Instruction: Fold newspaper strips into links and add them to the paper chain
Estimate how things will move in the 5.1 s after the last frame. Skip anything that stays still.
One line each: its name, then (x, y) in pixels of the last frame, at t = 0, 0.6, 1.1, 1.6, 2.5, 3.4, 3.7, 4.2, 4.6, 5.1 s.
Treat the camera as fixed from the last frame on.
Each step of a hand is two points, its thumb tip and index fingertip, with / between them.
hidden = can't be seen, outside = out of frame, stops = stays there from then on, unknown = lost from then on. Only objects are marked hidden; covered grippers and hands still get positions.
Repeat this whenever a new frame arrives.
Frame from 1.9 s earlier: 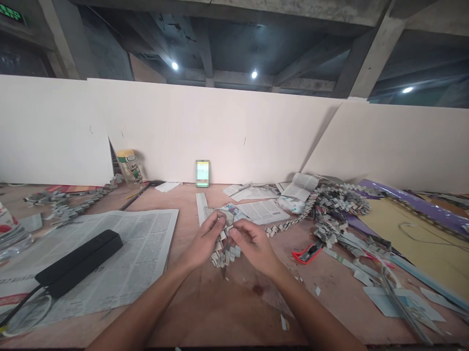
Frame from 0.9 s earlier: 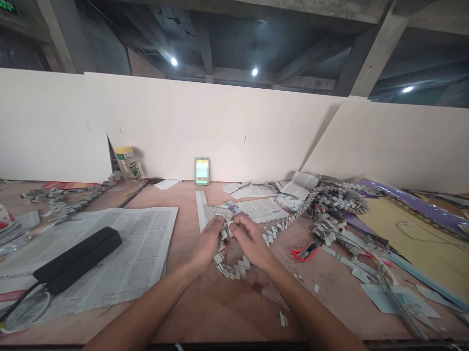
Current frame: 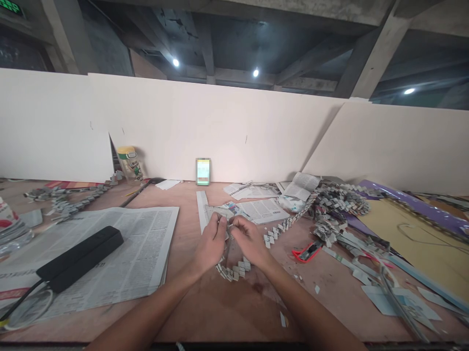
folded newspaper chain: (238, 271) (237, 269) (236, 265) (235, 259) (232, 255) (230, 248) (230, 249) (235, 258) (236, 254) (238, 264)
left hand: (224, 217)/(224, 228) (225, 218)/(226, 228) (222, 216)/(223, 225) (219, 216)/(222, 220) (225, 223)/(225, 216) (227, 223)/(234, 221) (225, 223)/(233, 219) (227, 216)/(228, 211) (231, 220)/(233, 230) (235, 226)/(240, 233)
right hand: (233, 227)/(239, 234) (229, 227)/(234, 237) (229, 225)/(230, 228) (227, 229)/(230, 237) (231, 225)/(230, 231) (228, 230)/(230, 235) (228, 228)/(229, 235) (235, 221)/(234, 229) (237, 223)/(239, 231) (237, 225)/(240, 229)

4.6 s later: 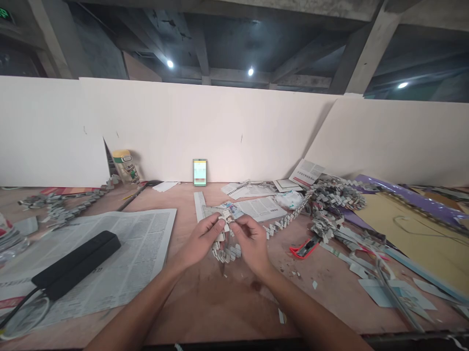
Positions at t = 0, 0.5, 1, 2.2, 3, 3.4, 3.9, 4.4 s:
folded newspaper chain: (232, 253) (233, 263) (233, 259) (236, 273) (237, 276) (236, 276) (238, 275) (232, 268)
left hand: (226, 220)/(229, 230) (230, 225)/(236, 232) (224, 217)/(227, 220) (225, 226)/(225, 230) (225, 224)/(226, 230) (226, 224)/(227, 229) (227, 221)/(229, 225) (220, 214)/(220, 220)
right hand: (233, 223)/(235, 231) (232, 224)/(236, 228) (229, 221)/(221, 227) (226, 223)/(223, 235) (228, 226)/(234, 239) (226, 227)/(232, 239) (230, 224)/(232, 236) (230, 226)/(225, 237)

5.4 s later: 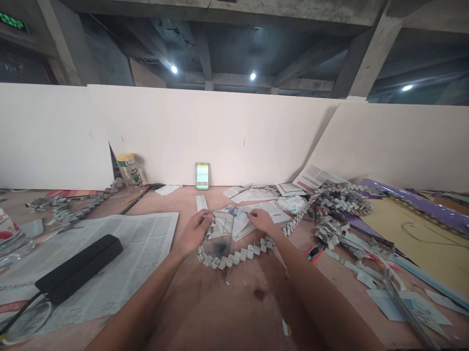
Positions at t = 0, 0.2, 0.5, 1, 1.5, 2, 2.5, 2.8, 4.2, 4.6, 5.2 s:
folded newspaper chain: (237, 257) (243, 254) (244, 249) (242, 249) (257, 256) stops
newspaper strip: (240, 222) (245, 219) (251, 217) (243, 199) (250, 215) (245, 216) (242, 220) (247, 222) (246, 225) (240, 228) (248, 260)
left hand: (214, 214)/(214, 221) (204, 204)/(208, 211) (204, 198)/(209, 205) (210, 206)/(211, 211) (233, 229)/(225, 225) (228, 224)/(220, 222) (229, 224)/(220, 222) (233, 227)/(226, 224) (234, 213)/(238, 218) (239, 220)/(235, 237) (238, 222)/(235, 230)
right hand: (248, 215)/(249, 212) (257, 204)/(256, 208) (266, 199)/(265, 205) (260, 191)/(252, 192) (267, 208)/(268, 208) (259, 207)/(257, 208) (253, 207)/(253, 208) (266, 203)/(266, 201) (248, 222)/(256, 229) (236, 238)/(242, 241) (247, 223)/(249, 228)

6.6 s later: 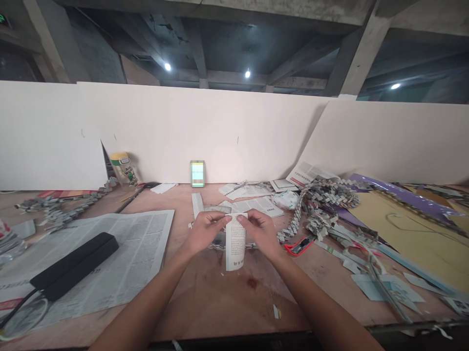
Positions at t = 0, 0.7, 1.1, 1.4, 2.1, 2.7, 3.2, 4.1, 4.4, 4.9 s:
newspaper strip: (235, 243) (233, 238) (234, 239) (233, 240) (234, 239) (234, 234) (235, 246) (236, 216) (231, 222) (233, 224)
left hand: (231, 217)/(233, 226) (229, 215)/(232, 218) (230, 214)/(232, 219) (230, 214)/(233, 219) (229, 214)/(232, 220) (229, 214)/(231, 220) (233, 216)/(233, 222) (221, 210)/(220, 195) (219, 211)/(217, 195) (226, 234)/(227, 233)
right hand: (241, 217)/(242, 224) (243, 214)/(240, 216) (243, 215)/(240, 216) (243, 215)/(241, 216) (243, 215)/(241, 218) (243, 216)/(239, 219) (235, 225)/(231, 231) (241, 215)/(237, 215) (235, 224)/(233, 227) (241, 219)/(240, 220)

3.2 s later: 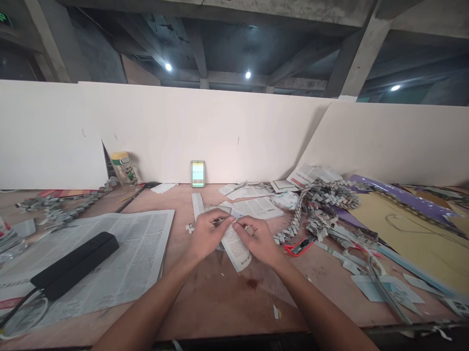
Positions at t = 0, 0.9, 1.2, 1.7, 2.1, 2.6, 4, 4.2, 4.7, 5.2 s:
newspaper strip: (236, 246) (236, 216) (231, 222) (233, 224) (233, 228) (231, 217) (238, 236) stops
left hand: (234, 216)/(234, 223) (221, 210)/(221, 196) (220, 211)/(218, 195) (227, 234)/(228, 233) (223, 233)/(230, 239) (238, 226)/(233, 235) (238, 219)/(236, 220) stops
right hand: (236, 225)/(232, 231) (241, 215)/(238, 215) (235, 224)/(234, 227) (241, 219)/(241, 220) (239, 220)/(236, 223) (247, 215)/(240, 208) (242, 219)/(241, 221) stops

